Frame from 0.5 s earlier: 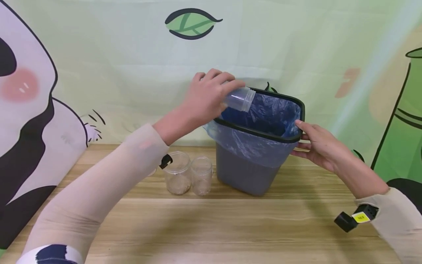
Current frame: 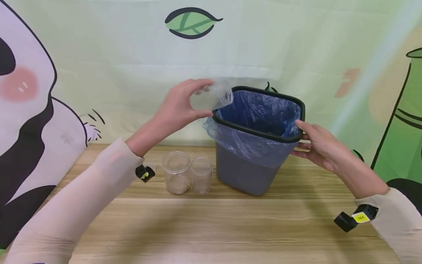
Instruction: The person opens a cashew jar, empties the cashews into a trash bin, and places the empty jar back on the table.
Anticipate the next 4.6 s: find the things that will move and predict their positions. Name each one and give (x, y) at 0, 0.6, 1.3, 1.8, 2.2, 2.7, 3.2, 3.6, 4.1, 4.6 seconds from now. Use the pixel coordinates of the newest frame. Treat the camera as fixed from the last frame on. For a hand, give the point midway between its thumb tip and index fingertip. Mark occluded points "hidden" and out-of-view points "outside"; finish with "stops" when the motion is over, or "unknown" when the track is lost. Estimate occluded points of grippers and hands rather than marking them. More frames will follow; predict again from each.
small clear plastic jar: (214, 96) (170, 113) (151, 132) (150, 139) (149, 144) (145, 152) (141, 164) (139, 171) (143, 170) hidden
left hand: (211, 102) (174, 117) (157, 130) (155, 137) (154, 141) (150, 149) (148, 158) (146, 165) (150, 163) unknown

